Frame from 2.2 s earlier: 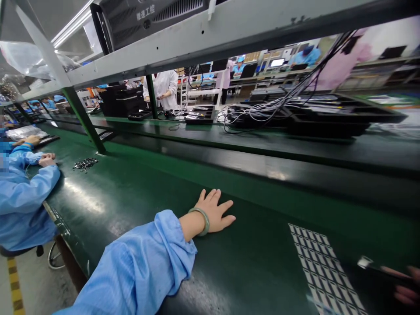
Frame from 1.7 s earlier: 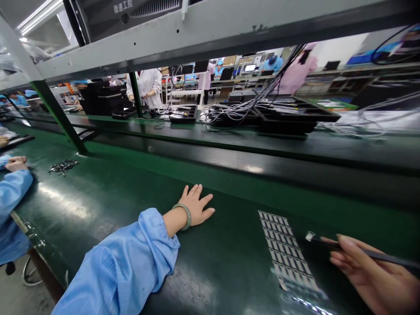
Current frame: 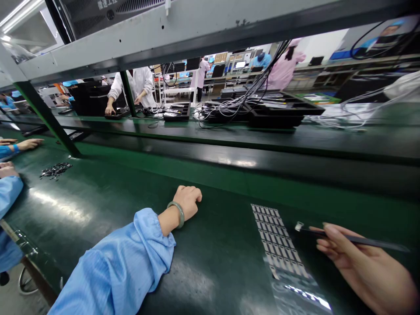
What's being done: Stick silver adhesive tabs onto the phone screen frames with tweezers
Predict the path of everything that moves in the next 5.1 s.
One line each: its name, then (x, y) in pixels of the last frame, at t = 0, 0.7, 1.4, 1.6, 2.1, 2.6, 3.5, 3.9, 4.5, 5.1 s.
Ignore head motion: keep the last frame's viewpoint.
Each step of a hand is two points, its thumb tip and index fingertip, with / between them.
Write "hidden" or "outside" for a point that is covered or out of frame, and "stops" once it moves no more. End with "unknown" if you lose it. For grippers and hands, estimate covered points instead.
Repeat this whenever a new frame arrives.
small silver adhesive tab: (299, 226) (297, 226) (302, 234) (302, 233) (302, 233) (301, 233) (302, 233) (302, 233) (302, 232) (306, 229)
left hand: (203, 203)/(201, 197) (202, 200)/(201, 194) (186, 199)/(195, 195) (187, 199)/(195, 196) (187, 200)/(196, 197) (187, 200)/(196, 198) (187, 201)/(196, 199) (188, 202)/(195, 199) (186, 202)/(195, 200) (191, 201)/(198, 197)
right hand: (322, 230)/(322, 225) (322, 230)/(323, 225) (333, 235)/(330, 234) (333, 235)/(330, 234) (332, 235)/(329, 233) (332, 235)/(329, 233) (333, 235)/(330, 233) (332, 235)/(330, 233) (332, 235)/(330, 234) (335, 233)/(333, 231)

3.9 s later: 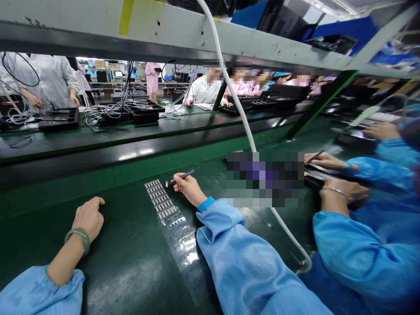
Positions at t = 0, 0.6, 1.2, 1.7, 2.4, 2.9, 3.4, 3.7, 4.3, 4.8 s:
left hand: (94, 212)/(103, 204) (94, 213)/(103, 205) (99, 209)/(105, 200) (111, 203)/(108, 198) (95, 211)/(104, 201) stops

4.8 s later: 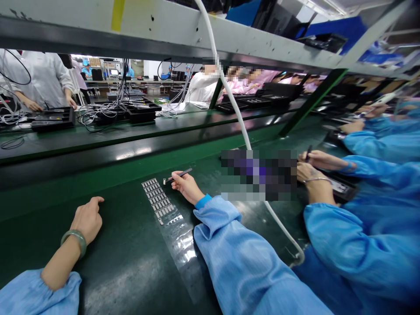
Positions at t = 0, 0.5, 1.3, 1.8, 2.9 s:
left hand: (94, 212)/(102, 201) (94, 212)/(102, 201) (95, 211)/(103, 198) (106, 203)/(104, 199) (106, 201)/(103, 194)

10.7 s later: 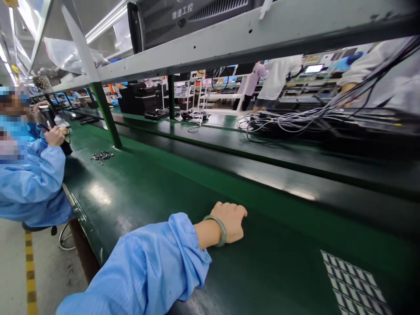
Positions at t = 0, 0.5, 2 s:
left hand: (239, 224)/(245, 216) (249, 232)/(247, 224) (252, 230)/(255, 217)

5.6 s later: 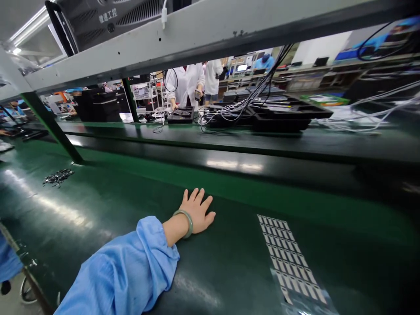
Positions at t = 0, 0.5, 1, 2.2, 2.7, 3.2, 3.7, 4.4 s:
black tweezers: hidden hidden hidden (208, 237) (210, 241) (204, 246) (203, 247) (200, 248)
small silver adhesive tab: hidden hidden hidden (182, 246) (182, 251) (179, 256) stops
black tray with phone screen frame: hidden hidden (275, 175) outside outside stops
left hand: (215, 214)/(211, 197) (216, 213)/(213, 196) (211, 204)/(208, 191) (164, 246)/(171, 231) (165, 270)/(179, 268) (164, 269)/(178, 268) (165, 271)/(180, 268) (171, 272)/(182, 265)

